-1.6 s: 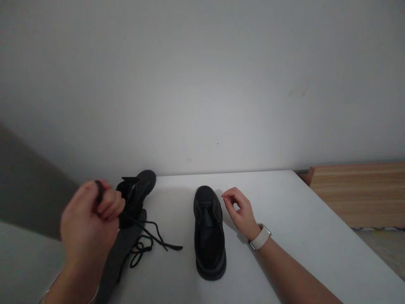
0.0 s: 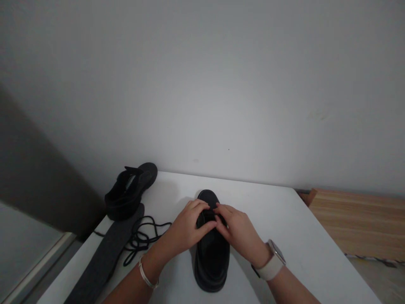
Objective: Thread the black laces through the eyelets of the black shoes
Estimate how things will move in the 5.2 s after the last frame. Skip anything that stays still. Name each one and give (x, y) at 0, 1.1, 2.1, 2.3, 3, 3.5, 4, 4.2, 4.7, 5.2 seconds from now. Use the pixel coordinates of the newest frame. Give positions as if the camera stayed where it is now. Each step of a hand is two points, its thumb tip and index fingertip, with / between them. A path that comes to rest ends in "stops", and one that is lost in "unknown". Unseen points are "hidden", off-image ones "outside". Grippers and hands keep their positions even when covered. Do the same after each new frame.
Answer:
black leather shoe: (211, 241) (210, 227) (214, 229) (213, 229) (203, 247) (210, 241) stops
gray insole: hidden hidden hidden hidden hidden (127, 251) (114, 246) (125, 252) (111, 270) (115, 268)
left hand: (214, 224)/(214, 210) (210, 209)/(212, 212) (208, 215)/(211, 220) (208, 215)/(211, 219) (208, 212)/(208, 219) (207, 214)/(206, 220) stops
right hand: (217, 218)/(213, 217) (210, 246)/(207, 251) (211, 249)/(202, 242) (217, 246)/(202, 238) unknown

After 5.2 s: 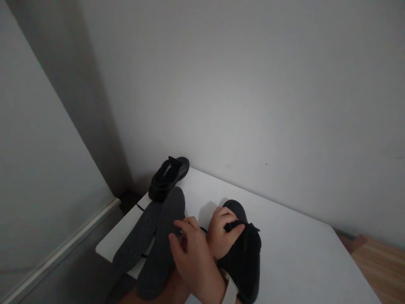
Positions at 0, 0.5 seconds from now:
right hand: (173, 236)/(170, 223) (183, 259)/(183, 231)

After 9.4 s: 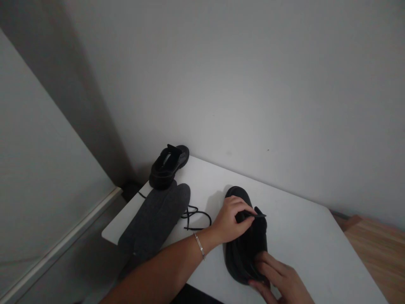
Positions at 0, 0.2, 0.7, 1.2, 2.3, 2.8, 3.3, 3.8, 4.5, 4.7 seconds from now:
black leather shoe: (246, 237) (245, 238) (245, 237) (250, 236) (277, 250) (277, 250) (267, 241) (273, 243) stops
gray insole: (161, 226) (161, 226) (161, 226) (194, 213) (242, 218) (257, 224) (321, 257) (295, 266) (272, 249) (261, 236)
left hand: (254, 218)/(258, 216) (256, 218)/(258, 216) (256, 219)/(258, 216) (258, 221)/(258, 212) (242, 215)/(247, 198) (232, 186)/(235, 180) (255, 220)/(261, 213) (255, 208)/(256, 205) (244, 225)/(263, 207) (246, 226)/(262, 206)
right hand: (255, 277)/(254, 279) (251, 266)/(246, 261) (129, 276)/(134, 255) (191, 249)/(186, 217) (248, 250)/(255, 224) (273, 245)/(267, 245) (339, 284)/(328, 277) (329, 298)/(317, 302) (292, 270)/(285, 278) (274, 254)/(265, 259)

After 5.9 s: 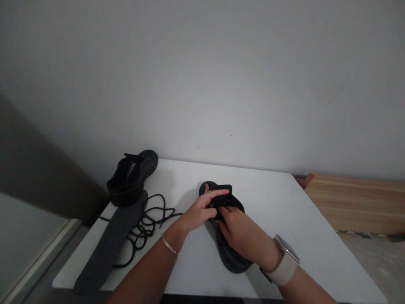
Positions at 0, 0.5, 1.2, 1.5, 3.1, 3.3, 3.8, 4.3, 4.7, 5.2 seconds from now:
black leather shoe: (220, 228) (227, 227) (225, 225) (224, 226) (224, 224) (223, 228) (222, 226) (229, 228) (218, 230) (218, 227)
gray insole: hidden (234, 232) (227, 227) hidden hidden hidden hidden hidden hidden hidden
black shoelace: (156, 215) (156, 215) (156, 215) (156, 215) (156, 215) (156, 215) (156, 215) (156, 215) (156, 215) (174, 221)
left hand: (215, 215)/(230, 193) (216, 215)/(230, 192) (216, 215)/(230, 193) (216, 215)/(231, 193) (215, 215)/(231, 192) (215, 215)/(231, 193) (216, 215)/(233, 196) (219, 211)/(219, 207) (228, 205)/(229, 220) (176, 210)/(179, 211)
right hand: (220, 220)/(215, 217) (254, 237)/(227, 229) (243, 243)/(234, 252) (236, 242)/(225, 238) (231, 234)/(229, 241) (231, 228)/(225, 230) (228, 225)/(222, 228) (246, 211)/(242, 204) (234, 219)/(229, 205) (234, 220)/(230, 206)

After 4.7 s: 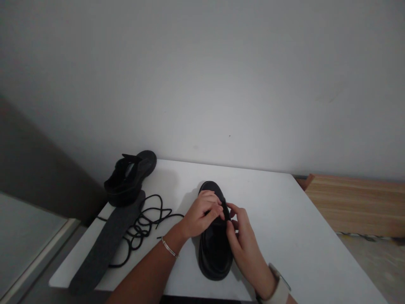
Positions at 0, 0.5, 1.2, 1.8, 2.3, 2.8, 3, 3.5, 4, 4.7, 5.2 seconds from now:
black shoelace: (154, 215) (170, 223) (169, 217) (186, 241) (212, 223) (233, 205) (243, 202) (215, 191) (220, 186) stops
left hand: (223, 206)/(225, 221) (172, 211)/(175, 212) (164, 217)/(167, 221) (181, 231)/(182, 224) (162, 216)/(165, 214) unknown
right hand: (230, 220)/(226, 206) (230, 222)/(226, 207) (236, 228)/(229, 214) (206, 251)/(195, 246) (293, 215)/(289, 235) (364, 229)/(368, 209) (354, 219)/(371, 211) (271, 180)/(270, 179) (245, 186)/(237, 192) (235, 193)/(233, 191) (233, 194)/(233, 196)

